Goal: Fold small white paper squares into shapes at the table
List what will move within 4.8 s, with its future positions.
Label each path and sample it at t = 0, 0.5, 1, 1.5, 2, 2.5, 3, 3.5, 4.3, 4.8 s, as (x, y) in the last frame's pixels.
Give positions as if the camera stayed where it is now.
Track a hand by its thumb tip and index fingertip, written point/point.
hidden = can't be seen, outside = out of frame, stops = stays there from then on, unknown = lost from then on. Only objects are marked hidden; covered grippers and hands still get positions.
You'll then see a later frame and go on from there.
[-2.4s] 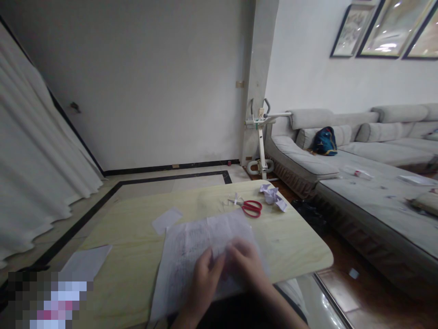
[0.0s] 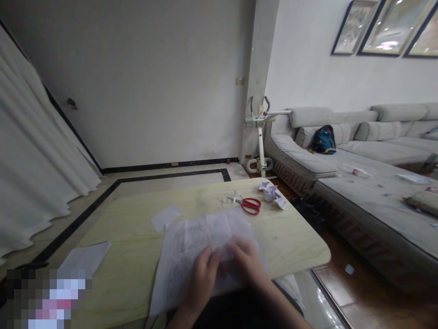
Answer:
left hand: (221, 249)/(219, 261) (220, 248)/(221, 256) (222, 251)/(221, 263) (222, 250)/(221, 258) (222, 252)/(223, 259) (220, 251)/(219, 249) (220, 251)/(219, 251) (218, 251)/(217, 249) (220, 249)/(218, 249) (220, 250)/(221, 261)

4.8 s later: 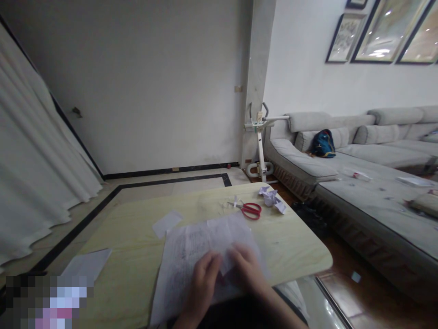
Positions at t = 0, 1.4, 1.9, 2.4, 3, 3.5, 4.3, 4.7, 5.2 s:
left hand: (221, 256)/(222, 268) (222, 256)/(226, 254) (218, 252)/(218, 253) (217, 252)/(217, 248) (219, 253)/(222, 249) (219, 252)/(222, 245) (221, 253)/(222, 248) (223, 255)/(227, 249) (223, 255)/(227, 250)
right hand: (229, 248)/(235, 261) (230, 250)/(235, 263) (225, 253)/(228, 254) (225, 252)/(228, 259) (216, 265)/(224, 269) (226, 250)/(225, 250) (225, 249)/(225, 252) (230, 248)/(229, 253) (232, 250)/(233, 255)

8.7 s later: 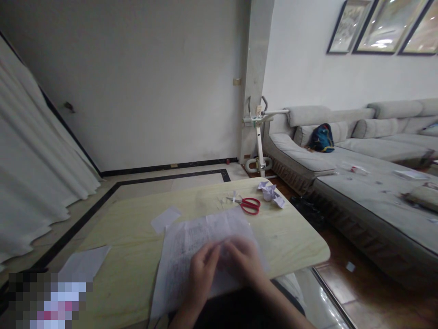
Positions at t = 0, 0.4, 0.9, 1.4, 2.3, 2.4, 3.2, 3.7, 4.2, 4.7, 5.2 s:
left hand: (219, 247)/(223, 245) (219, 247)/(223, 247) (220, 247)/(224, 249) (220, 247)/(223, 250) (219, 249)/(222, 249) (218, 248)/(222, 247) (223, 250)/(226, 254) (220, 249)/(222, 254) (219, 248)/(221, 251) (219, 248)/(221, 249) (225, 251)/(225, 253)
right hand: (225, 243)/(221, 248) (224, 244)/(222, 249) (225, 244)/(226, 253) (225, 244)/(224, 253) (222, 249)/(216, 251) (222, 248)/(217, 253) (227, 243)/(227, 255) (228, 241)/(227, 246) (227, 243)/(227, 248) (224, 249)/(224, 254) (228, 241)/(229, 246)

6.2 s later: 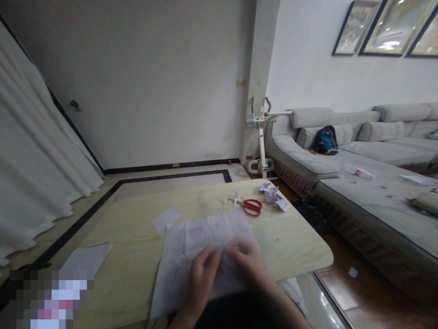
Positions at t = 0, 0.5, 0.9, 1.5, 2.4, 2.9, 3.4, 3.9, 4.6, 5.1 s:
left hand: (221, 250)/(223, 252) (222, 250)/(224, 253) (225, 253)/(224, 258) (222, 252)/(220, 251) (219, 249)/(219, 252) (222, 252)/(223, 254) (221, 253)/(222, 262) (215, 255)/(214, 253) (218, 255)/(217, 252) (222, 252)/(226, 250)
right hand: (226, 250)/(228, 253) (227, 249)/(231, 254) (228, 246)/(233, 253) (226, 248)/(230, 257) (226, 246)/(230, 254) (228, 245)/(232, 255) (226, 248)/(234, 260) (226, 248)/(231, 262) (228, 250)/(231, 261) (228, 248)/(234, 259)

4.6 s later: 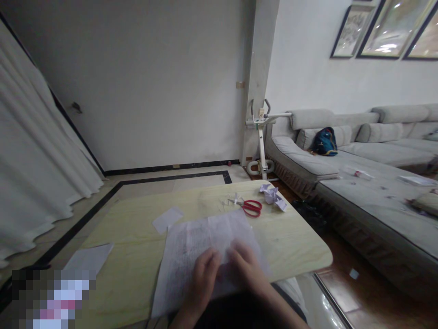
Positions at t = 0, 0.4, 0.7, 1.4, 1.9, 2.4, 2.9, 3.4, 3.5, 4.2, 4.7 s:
left hand: (218, 255)/(217, 252) (222, 252)/(226, 250) (225, 253)/(229, 252) (224, 253)/(226, 255) (220, 248)/(222, 249) (221, 249)/(221, 246) (220, 253)/(217, 251) (224, 253)/(217, 247) (224, 252)/(218, 247) (220, 249)/(218, 253) (219, 249)/(216, 252)
right hand: (228, 250)/(232, 261) (229, 248)/(234, 259) (231, 247)/(236, 259) (234, 243)/(234, 258) (229, 247)/(223, 246) (225, 248)/(225, 249) (224, 249)/(232, 255) (228, 246)/(232, 254) (227, 246)/(231, 255) (220, 253)/(229, 261) (222, 254)/(230, 262)

